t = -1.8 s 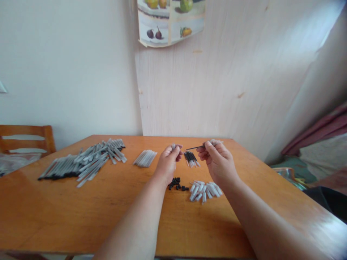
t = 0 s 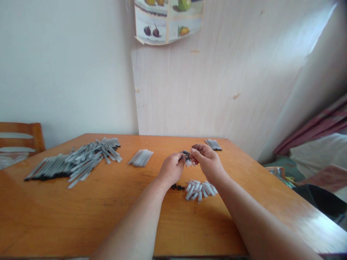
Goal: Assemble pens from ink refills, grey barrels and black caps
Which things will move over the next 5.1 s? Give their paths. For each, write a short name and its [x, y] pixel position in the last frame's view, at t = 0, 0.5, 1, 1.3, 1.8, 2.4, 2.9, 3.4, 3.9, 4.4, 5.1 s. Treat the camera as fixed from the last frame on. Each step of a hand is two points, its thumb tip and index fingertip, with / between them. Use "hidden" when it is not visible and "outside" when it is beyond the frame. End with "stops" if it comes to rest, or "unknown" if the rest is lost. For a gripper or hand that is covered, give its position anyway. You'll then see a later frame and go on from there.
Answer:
grey pen barrel: [182, 156] [181, 155] [180, 155] [180, 156] [180, 155] [181, 158] [179, 156] [173, 153] [171, 152] [165, 157] [178, 154]
translucent pen cap: hidden hidden hidden hidden [195, 177] [191, 156] [192, 164] [193, 175] hidden hidden [193, 174]
left hand: [186, 159]/[189, 161] [184, 157]/[187, 159] [182, 157]/[185, 156] [183, 158]/[185, 156] [182, 157]/[185, 156] [184, 160]/[186, 162] [180, 157]/[183, 158] [175, 155]/[177, 155] [175, 153]/[176, 155] [167, 146]/[171, 148] [183, 153]/[184, 155]
right hand: [193, 150]/[193, 150] [196, 154]/[196, 157] [202, 179]/[200, 179] [201, 181]/[200, 181] [200, 177]/[199, 178] [193, 157]/[192, 157] [195, 166]/[195, 164] [197, 176]/[196, 175] [187, 189]/[184, 187] [188, 180]/[186, 181] [194, 155]/[194, 153]

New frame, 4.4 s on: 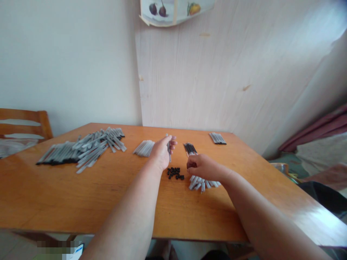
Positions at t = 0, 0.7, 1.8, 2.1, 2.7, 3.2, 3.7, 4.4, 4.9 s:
grey pen barrel: [169, 148] [182, 145] [188, 150] stops
left hand: [171, 137]/[175, 139] [187, 144]/[188, 147] [195, 149]/[195, 153] [195, 151]/[194, 154] [193, 152]/[193, 156] [195, 153]/[196, 155] stops
right hand: [192, 171]/[190, 171] [199, 147]/[198, 145] [197, 147]/[197, 147] [196, 149]/[196, 149] [196, 150]/[195, 151] [196, 149]/[199, 155] [199, 144]/[198, 154] stops

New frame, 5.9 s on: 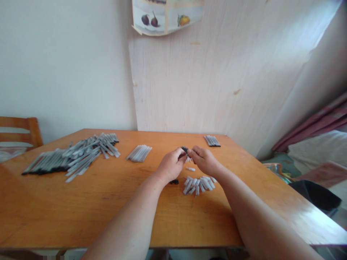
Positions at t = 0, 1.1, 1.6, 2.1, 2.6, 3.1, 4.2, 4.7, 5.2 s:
grey pen barrel: [182, 155] [184, 156] [186, 157] [184, 157] [178, 149] [167, 147] [165, 145] [168, 145] [170, 146]
translucent pen cap: [191, 169] [191, 169] [191, 169] [191, 169] [191, 169] [191, 169] [182, 162] [181, 161] [180, 159]
small black end cap: hidden hidden [194, 152] [193, 153] [185, 142] [163, 133] [156, 134] [158, 135] [161, 135]
left hand: [188, 157]/[188, 157] [188, 157]/[187, 160] [187, 157]/[187, 164] [187, 159]/[187, 161] [180, 152]/[181, 153] [169, 144]/[168, 144] [167, 142]/[165, 143] [170, 143]/[167, 144] [172, 144]/[170, 145]
right hand: [189, 151]/[193, 159] [193, 148]/[198, 156] [195, 146]/[199, 155] [194, 146]/[198, 155] [193, 154]/[195, 159] [194, 171]/[194, 170] [183, 164]/[184, 166] stops

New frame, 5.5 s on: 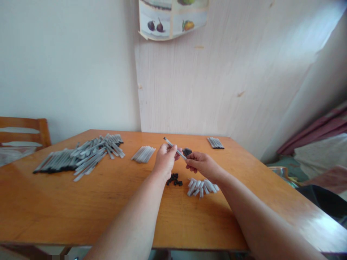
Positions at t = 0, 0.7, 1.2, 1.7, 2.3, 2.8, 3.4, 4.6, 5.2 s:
grey pen barrel: [173, 147] [173, 149] [173, 149] [175, 148] [174, 147] [175, 146] [184, 152] [183, 149] [182, 148]
translucent pen cap: [185, 159] [185, 158] [185, 159] [185, 159] [185, 158] [182, 158] hidden [170, 147] [169, 146]
small black end cap: [164, 138] [162, 141] [163, 141] [164, 138] [164, 136] [169, 134] [193, 147] [198, 149] [196, 150]
left hand: [177, 146]/[175, 147] [175, 146]/[174, 149] [176, 147]/[174, 149] [178, 147]/[175, 147] [177, 146]/[174, 145] [178, 147]/[176, 145] [187, 155]/[188, 153] [168, 148]/[169, 147] [170, 147]/[168, 144]
right hand: [186, 161]/[187, 163] [186, 159]/[186, 161] [186, 160]/[186, 162] [185, 160]/[185, 162] [189, 157]/[190, 161] [195, 153]/[195, 155] [196, 149]/[194, 152] [199, 148]/[198, 151] [197, 152]/[196, 152]

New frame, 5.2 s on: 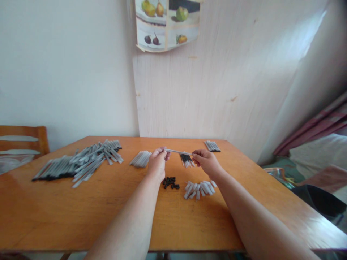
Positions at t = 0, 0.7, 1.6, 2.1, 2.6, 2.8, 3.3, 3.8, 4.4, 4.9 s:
grey pen barrel: [179, 152] [179, 154] [215, 142] [218, 143] [220, 143] [218, 143] [216, 143] stops
translucent pen cap: [166, 150] [166, 150] [211, 137] [213, 137] stops
small black end cap: [192, 154] [190, 157] hidden hidden hidden hidden [219, 148] stops
left hand: [167, 152]/[166, 149] [165, 151]/[164, 150] [165, 156]/[165, 155] stops
right hand: [193, 156]/[192, 156] [193, 159]/[193, 160] [219, 150]/[219, 152] unknown

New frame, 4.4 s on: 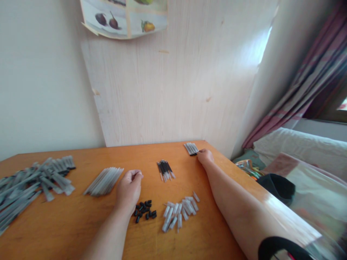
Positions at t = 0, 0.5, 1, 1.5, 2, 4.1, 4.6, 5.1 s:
left hand: [141, 173]/[140, 173] [141, 173]/[140, 173] [141, 173]/[140, 173] [141, 173]/[141, 173] [141, 174]/[142, 173] [137, 173]/[139, 173] [134, 178]/[132, 175] [141, 177]/[135, 176]

